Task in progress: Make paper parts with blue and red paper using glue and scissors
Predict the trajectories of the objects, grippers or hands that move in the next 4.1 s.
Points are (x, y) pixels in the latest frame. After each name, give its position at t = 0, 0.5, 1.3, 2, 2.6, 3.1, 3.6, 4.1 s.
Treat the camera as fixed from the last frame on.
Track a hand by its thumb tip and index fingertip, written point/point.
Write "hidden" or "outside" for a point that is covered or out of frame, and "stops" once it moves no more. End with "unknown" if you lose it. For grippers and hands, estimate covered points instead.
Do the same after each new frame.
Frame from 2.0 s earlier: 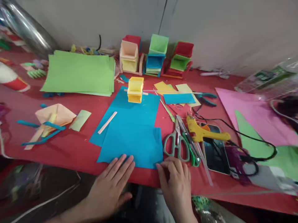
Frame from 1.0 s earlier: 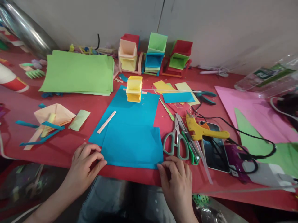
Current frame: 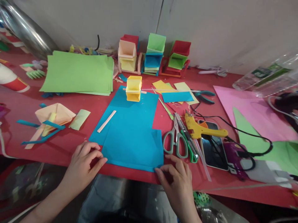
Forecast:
left hand: (104, 158)/(101, 160) (107, 159)/(111, 150) (138, 192)/(148, 171) (121, 173)/(124, 160) (111, 158)/(105, 160) (104, 157)/(105, 143) (125, 187)/(134, 165) (116, 187)/(119, 160)
right hand: (158, 169)/(160, 170) (158, 168)/(161, 171) (164, 171)/(158, 166) (150, 183)/(146, 170) (146, 166)/(147, 167) (146, 167)/(146, 166) (145, 166)/(146, 165) (137, 178)/(130, 169)

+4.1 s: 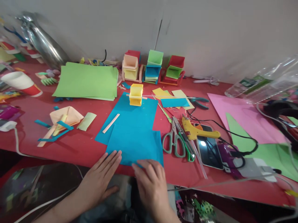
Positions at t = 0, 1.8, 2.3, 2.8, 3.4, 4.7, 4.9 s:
stack of green paper: (87, 81) (86, 83) (87, 84) (121, 90) (205, 104) (165, 110) (165, 110)
right hand: (139, 173)/(133, 165) (113, 84)/(117, 85) (106, 84)/(115, 82) unknown

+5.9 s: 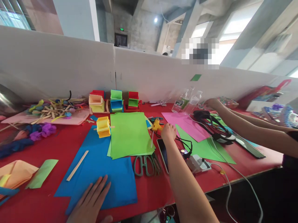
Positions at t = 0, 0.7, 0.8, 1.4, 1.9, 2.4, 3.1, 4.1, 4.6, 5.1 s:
folded blue paper sheet: (105, 182) (107, 177) (107, 177) (107, 180) (105, 180) (105, 178) (105, 177) (99, 180) stops
left hand: (110, 211)/(112, 184) (108, 202)/(108, 199) (109, 202)/(109, 195) (94, 218)/(100, 201) (98, 212)/(105, 202) (89, 207)/(92, 207) (89, 209)/(96, 205) (71, 206)/(75, 203) (100, 220)/(109, 199) (81, 209)/(86, 204)
right hand: (167, 128)/(165, 125) (115, 203)/(115, 195) (117, 202)/(116, 196) (130, 199)/(124, 194) (126, 199)/(121, 197) (126, 195)/(123, 198) (105, 208)/(103, 206) (125, 188)/(127, 193) stops

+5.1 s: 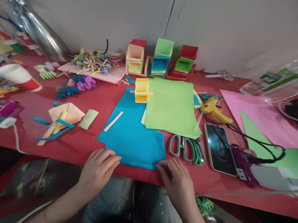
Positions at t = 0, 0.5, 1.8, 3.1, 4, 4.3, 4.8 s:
left hand: (118, 163)/(122, 160) (106, 159)/(109, 156) (115, 168)/(123, 165) (116, 165)/(120, 165) (125, 176)/(140, 169) (136, 184)/(146, 172) (140, 170)/(146, 168)
right hand: (159, 165)/(160, 168) (160, 164)/(159, 164) (147, 175)/(142, 168) (153, 175)/(151, 172) (162, 167)/(168, 173) (166, 170)/(167, 172) (168, 172)/(166, 171)

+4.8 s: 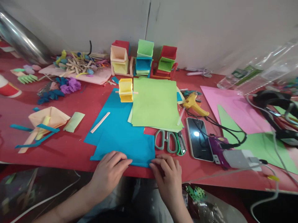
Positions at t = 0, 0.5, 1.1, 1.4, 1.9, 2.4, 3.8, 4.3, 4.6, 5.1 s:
left hand: (127, 165)/(133, 162) (127, 168)/(130, 168) (125, 163)/(124, 167) (124, 160)/(123, 161) (126, 178)/(136, 167) (122, 179)/(131, 168) (101, 162)/(102, 160) (119, 186)/(125, 166) (120, 188)/(125, 166) (122, 185)/(128, 164)
right hand: (153, 163)/(152, 163) (152, 172)/(149, 169) (152, 166)/(151, 167) (151, 163)/(152, 167) (153, 165)/(151, 162) (148, 182)/(143, 170) (122, 161)/(122, 164) (136, 162)/(134, 165) (144, 160)/(143, 164) (141, 161)/(142, 164)

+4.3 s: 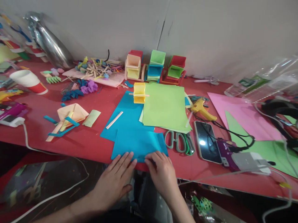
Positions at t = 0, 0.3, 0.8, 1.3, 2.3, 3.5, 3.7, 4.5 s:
folded blue paper sheet: (139, 145) (138, 145) (135, 146) (135, 146) (137, 154) (139, 146) stops
left hand: (130, 180)/(137, 161) (131, 181)/(136, 161) (133, 179)/(139, 159) (132, 174)/(140, 159) (116, 167)/(123, 167) (117, 154)/(120, 155) (113, 161)/(121, 156) (122, 177)/(127, 159)
right hand: (147, 158)/(145, 160) (155, 157)/(154, 160) (152, 157)/(152, 161) (149, 168)/(145, 158) (157, 175)/(152, 172) (159, 159)/(160, 161) (163, 160)/(160, 160) (152, 174)/(147, 160)

